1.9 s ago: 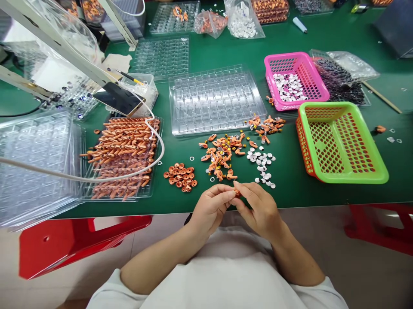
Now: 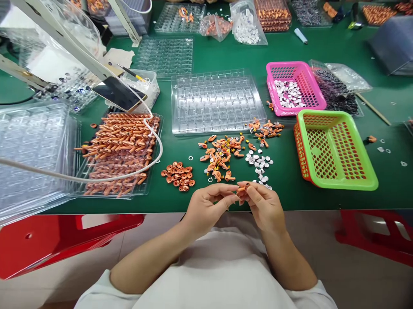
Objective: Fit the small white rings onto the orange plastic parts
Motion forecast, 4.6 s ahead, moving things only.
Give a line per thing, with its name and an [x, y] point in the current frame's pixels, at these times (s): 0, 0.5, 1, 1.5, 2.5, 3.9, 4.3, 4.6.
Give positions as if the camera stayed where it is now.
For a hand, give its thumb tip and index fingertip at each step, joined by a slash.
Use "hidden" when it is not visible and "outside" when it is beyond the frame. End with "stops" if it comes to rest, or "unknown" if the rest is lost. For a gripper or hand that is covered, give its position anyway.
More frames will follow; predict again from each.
orange plastic part: [242, 193] [241, 191] [236, 201] [239, 198] [239, 203] [236, 202] stops
left hand: [239, 198]/[241, 190] [240, 196]/[242, 189] [236, 196]/[236, 191] [237, 203]/[240, 199] [232, 205]/[242, 203] [228, 204]/[239, 203] stops
right hand: [249, 188]/[239, 186] [245, 190]/[235, 201] [243, 206]/[238, 197] [242, 202]/[240, 195] [243, 205]/[240, 198] [239, 207]/[235, 199] stops

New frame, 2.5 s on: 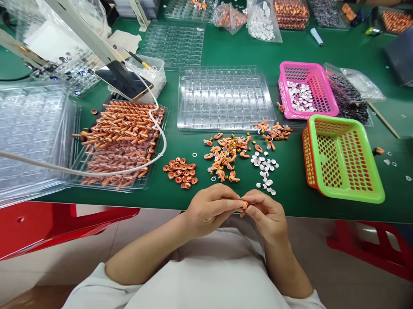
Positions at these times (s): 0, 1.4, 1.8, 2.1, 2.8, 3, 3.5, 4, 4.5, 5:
orange plastic part: [245, 206] [241, 205] [241, 203] [241, 204] [242, 206] [243, 207] [245, 200] [246, 190] [242, 189] [240, 187]
left hand: [237, 208]/[248, 207] [233, 207]/[244, 207] [233, 206]/[245, 204] [234, 208]/[245, 205] [233, 211]/[246, 208] [233, 213]/[248, 210] [236, 204]/[247, 201] [241, 198]/[252, 194] [245, 191]/[244, 188] [242, 189]/[242, 187]
right hand: [247, 208]/[245, 201] [244, 210]/[239, 202] [242, 207]/[238, 200] [242, 209]/[239, 200] [243, 212]/[241, 203] [243, 213]/[241, 205] [245, 206]/[243, 200] [248, 197]/[245, 191] [246, 199]/[238, 188] [246, 200]/[237, 186]

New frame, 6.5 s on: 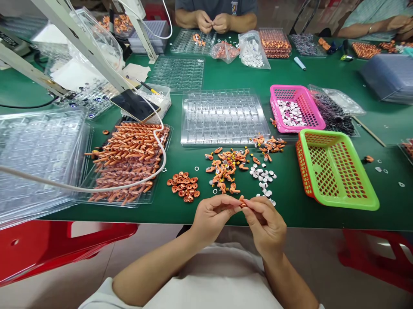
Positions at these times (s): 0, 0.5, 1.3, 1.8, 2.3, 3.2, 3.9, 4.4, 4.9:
left hand: [242, 208]/[240, 206] [242, 209]/[237, 204] [239, 210]/[240, 206] [239, 208]/[239, 205] [239, 203]/[234, 202] [235, 198]/[233, 202] [240, 202]/[239, 203] [239, 204]/[237, 203] [238, 201]/[236, 204]
right hand: [246, 210]/[243, 204] [245, 212]/[244, 204] [246, 211]/[246, 207] [248, 212]/[244, 206] [244, 211]/[241, 204] [241, 206]/[240, 193] [244, 210]/[244, 194] [244, 212]/[241, 196] [239, 209]/[237, 194]

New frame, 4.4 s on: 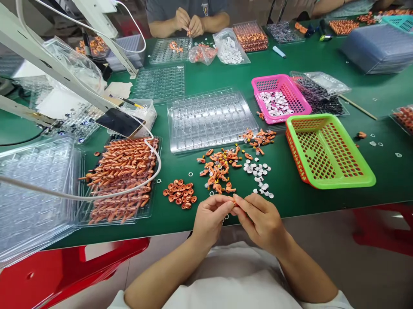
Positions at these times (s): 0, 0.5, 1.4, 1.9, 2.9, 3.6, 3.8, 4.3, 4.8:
orange plastic part: [234, 202] [234, 202] [237, 214] [236, 216] [240, 209] [238, 207] [239, 207] [238, 208] [239, 212]
left hand: [233, 203]/[231, 202] [230, 200]/[230, 203] [246, 227]/[240, 203] [243, 228]/[237, 205] [243, 214]/[236, 207] [238, 207]/[236, 207] [237, 205]/[237, 208] [236, 205]/[235, 208] [245, 228]/[244, 201]
right hand: [239, 210]/[232, 195] [234, 208]/[230, 193] [242, 222]/[233, 208] [241, 224]/[232, 208] [244, 216]/[238, 199] [242, 213]/[235, 197] [241, 213]/[235, 197] [241, 212]/[234, 200] [241, 219]/[234, 209]

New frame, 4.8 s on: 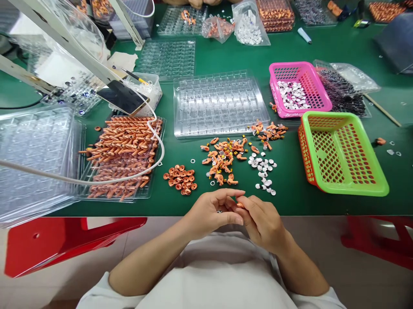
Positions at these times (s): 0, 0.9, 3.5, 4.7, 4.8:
left hand: [244, 222]/[245, 195] [244, 223]/[244, 204] [117, 165]/[116, 160] [235, 194]/[238, 179] [235, 192]/[238, 179]
right hand: [241, 212]/[235, 201] [241, 220]/[232, 205] [248, 206]/[247, 212] [242, 186]/[237, 185] [243, 185]/[237, 184]

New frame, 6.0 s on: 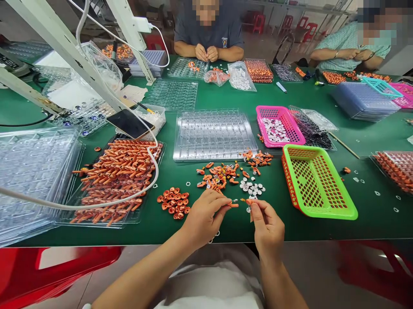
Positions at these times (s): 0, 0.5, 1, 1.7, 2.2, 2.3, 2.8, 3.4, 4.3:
orange plastic part: [247, 203] [247, 228] [240, 234] [245, 229] [236, 226] [238, 227] [238, 232] [235, 224] [234, 245]
left hand: [228, 206]/[234, 203] [243, 228]/[247, 225] [234, 231]/[234, 230] [234, 224]/[238, 225] [232, 227]/[238, 227] [231, 228]/[238, 229] [231, 231]/[236, 232] [230, 226]/[231, 224] [232, 242]/[228, 243]
right hand: [254, 206]/[249, 202] [253, 227]/[249, 220] [251, 243]/[241, 220] [238, 229]/[239, 223] [239, 223]/[236, 223] [241, 228]/[235, 221] [236, 227]/[232, 227] [238, 227]/[235, 224] [235, 244]/[230, 245]

